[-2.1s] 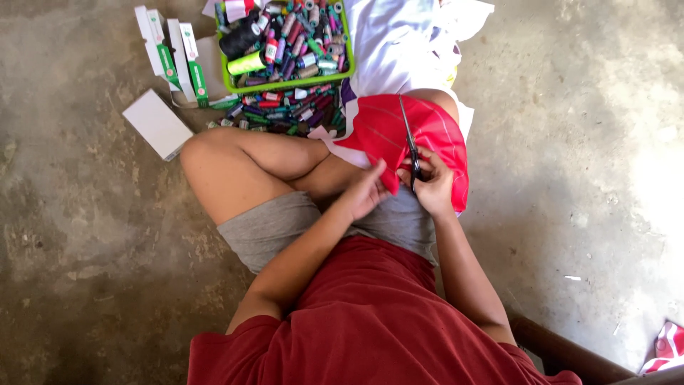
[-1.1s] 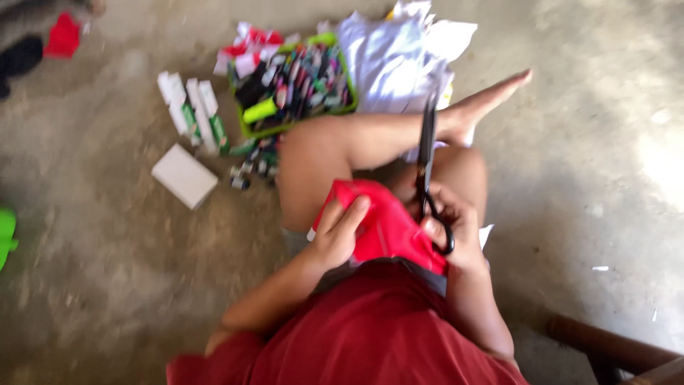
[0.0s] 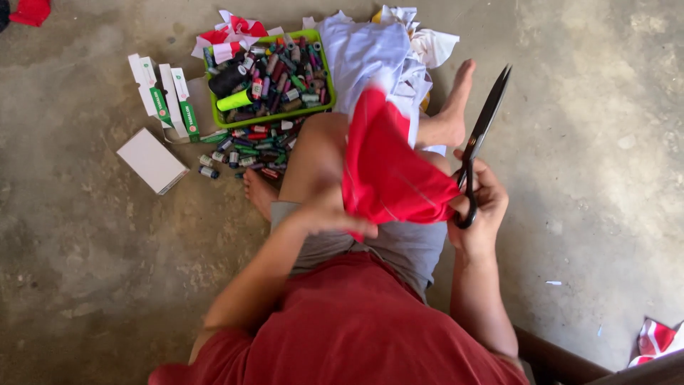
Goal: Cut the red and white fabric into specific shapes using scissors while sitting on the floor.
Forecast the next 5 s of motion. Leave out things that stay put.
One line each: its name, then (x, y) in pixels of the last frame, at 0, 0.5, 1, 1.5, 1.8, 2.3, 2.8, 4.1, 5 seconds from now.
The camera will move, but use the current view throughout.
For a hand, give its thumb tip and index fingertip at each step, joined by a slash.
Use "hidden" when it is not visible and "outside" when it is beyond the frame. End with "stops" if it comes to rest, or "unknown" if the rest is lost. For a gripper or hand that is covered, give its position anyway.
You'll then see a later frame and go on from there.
black scissors: (471, 148) (522, 128) (575, 83) (477, 94) (561, 32) (463, 135) (420, 134) (346, 228) (348, 234)
red and white pinstriped fabric piece: (387, 171) (429, 172) (473, 107) (435, 120) (463, 71) (421, 123) (380, 122) (322, 166) (315, 188)
left hand: (386, 231)/(379, 212) (395, 133)/(398, 141) (445, 46)/(414, 69) (416, 72)/(406, 80) (426, 74)/(425, 68) (385, 145)/(386, 140) (350, 122)/(349, 112) (310, 179)/(298, 146) (328, 204)/(298, 153)
right hand: (447, 195)/(461, 159) (492, 161)/(506, 129) (535, 75)/(572, 64) (457, 102)/(472, 85) (517, 81)/(545, 46) (446, 156)/(465, 144) (402, 161)/(415, 144) (360, 268)/(344, 233) (360, 273)/(343, 235)

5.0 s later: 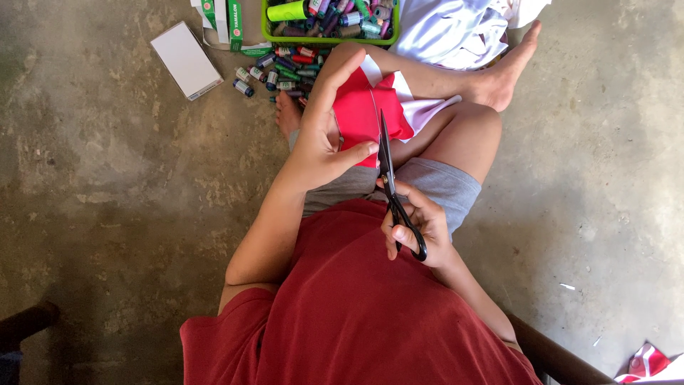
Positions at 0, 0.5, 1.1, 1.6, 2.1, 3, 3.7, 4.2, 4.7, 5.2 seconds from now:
black scissors: (389, 182) (388, 181) (385, 178) (382, 177) (381, 178) (412, 150) (388, 117) (523, 0) (385, 110) (414, 101)
red and white pinstriped fabric piece: (369, 110) (369, 113) (366, 114) (365, 114) (364, 114) (350, 119) (349, 120) (390, 24) (354, 111) (351, 103)
left hand: (380, 137)/(360, 56) (382, 145)/(365, 63) (378, 143)/(363, 67) (374, 145)/(362, 65) (375, 147)/(360, 67) (320, 153)/(310, 132) (324, 118)/(310, 134) unknown
right hand: (395, 230)/(381, 182) (393, 230)/(379, 182) (386, 226)/(377, 181) (380, 225)/(376, 180) (375, 224)/(375, 180) (401, 184)/(411, 151) (376, 145)/(390, 124) (522, 19)/(548, 18) (400, 142)/(396, 124) (416, 134)/(421, 105)

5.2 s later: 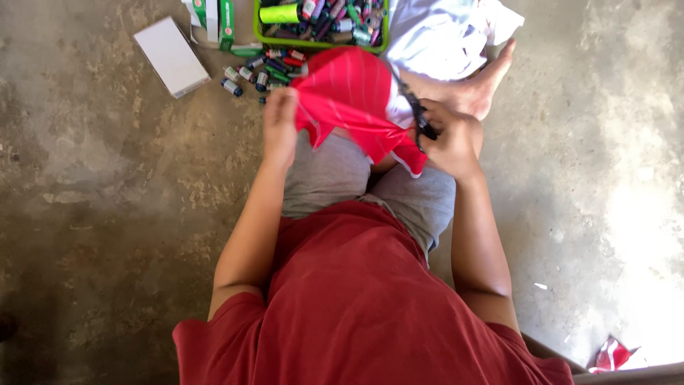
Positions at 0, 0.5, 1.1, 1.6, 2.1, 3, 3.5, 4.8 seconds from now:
black scissors: (411, 102) (397, 134) (369, 150) (395, 139) (421, 141) (400, 176) (400, 180) (395, 183)
red and white pinstriped fabric piece: (351, 102) (347, 108) (351, 105) (351, 103) (355, 109) (364, 96) (368, 104) (365, 112)
left hand: (297, 94)/(298, 102) (316, 139)/(319, 140) (304, 148)/(299, 129) (335, 149)/(323, 107) (324, 143)/(335, 133) (370, 115)/(361, 51) (384, 139)/(384, 76) (386, 154)/(382, 89)
right hand: (413, 133)/(418, 105) (390, 161)/(402, 137) (362, 176)/(375, 156) (385, 161)/(397, 143) (408, 164)/(424, 143) (424, 224)/(399, 177) (420, 230)/(400, 180) (398, 235)/(397, 179)

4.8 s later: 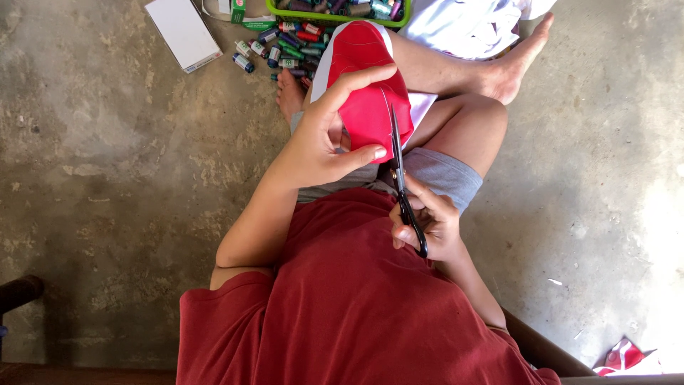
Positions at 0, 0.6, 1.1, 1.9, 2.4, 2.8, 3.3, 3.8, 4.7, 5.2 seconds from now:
black scissors: (400, 176) (396, 175) (394, 174) (384, 131) (381, 116) (390, 142) (401, 120) (598, 2) (484, 103) (504, 95)
red and white pinstriped fabric piece: (367, 98) (363, 99) (361, 99) (365, 113) (360, 101) (356, 111) (362, 118) (454, 2) (410, 106) (404, 113)
left hand: (388, 147)/(388, 73) (384, 149)/(388, 76) (381, 149)/(386, 77) (396, 203)/(415, 191) (344, 119)/(352, 112) (314, 106)/(319, 102) (330, 110)/(339, 102) outside (380, 137)/(388, 120) (395, 137)/(394, 79)
right hand: (398, 232)/(402, 172) (394, 231)/(399, 172) (389, 227)/(398, 172) (376, 153)/(394, 127) (372, 142)/(381, 109) (377, 165)/(394, 133) (398, 146)/(402, 130) (560, 28)/outside (460, 136)/(489, 103) (470, 134)/(507, 97)

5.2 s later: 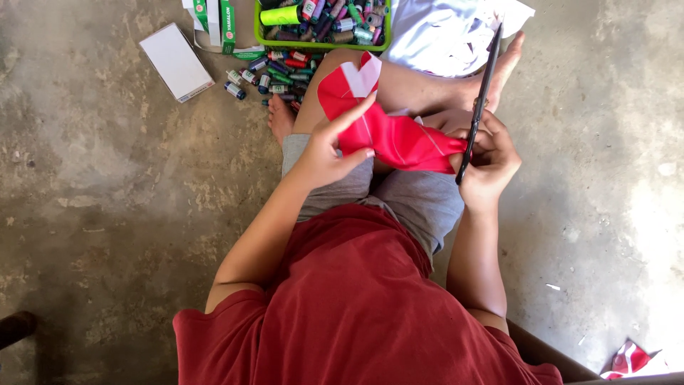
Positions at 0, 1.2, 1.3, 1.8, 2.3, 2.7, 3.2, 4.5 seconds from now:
black scissors: (479, 107) (398, 189) (397, 190) (394, 191) stops
red and white pinstriped fabric piece: (387, 128) (361, 113) (359, 113) (363, 119) (366, 122) (366, 125) (365, 126) (369, 133)
left hand: (379, 151)/(374, 97) (370, 129)/(329, 46) (368, 129)/(328, 47) (376, 141)/(339, 55) (381, 149)/(345, 58) (381, 153)/(345, 62) (379, 156)/(343, 62) (383, 173)/(350, 71)
right hand: (451, 145)/(482, 109) (404, 240)/(398, 187) (403, 240)/(397, 188) (396, 240)/(389, 189) (388, 240)/(390, 185) (384, 239)/(389, 186) stops

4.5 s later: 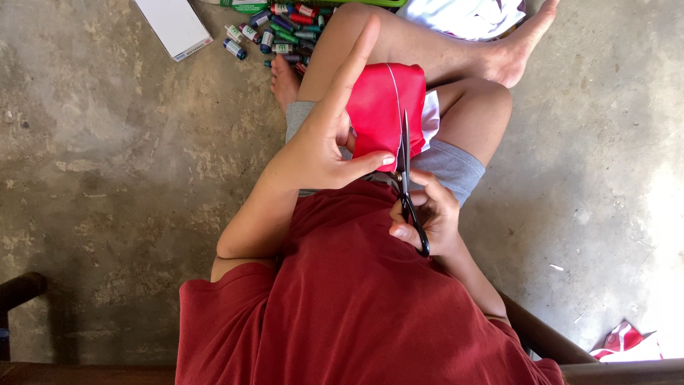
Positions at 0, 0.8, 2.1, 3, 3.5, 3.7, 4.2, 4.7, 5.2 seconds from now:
black scissors: (405, 179) (401, 180) (390, 179) (397, 175) stops
left hand: (400, 158)/(368, 33) (396, 154)/(359, 34) (379, 121)/(333, 23) (391, 147)/(343, 37) (391, 149)/(340, 38) stops
right hand: (392, 231)/(403, 171) (384, 224)/(400, 171) (386, 231)/(385, 174) (384, 228)/(396, 169) (378, 222)/(394, 170) (379, 225)/(396, 169) (377, 222)/(397, 169) (376, 218)/(397, 169) (373, 215)/(396, 167)

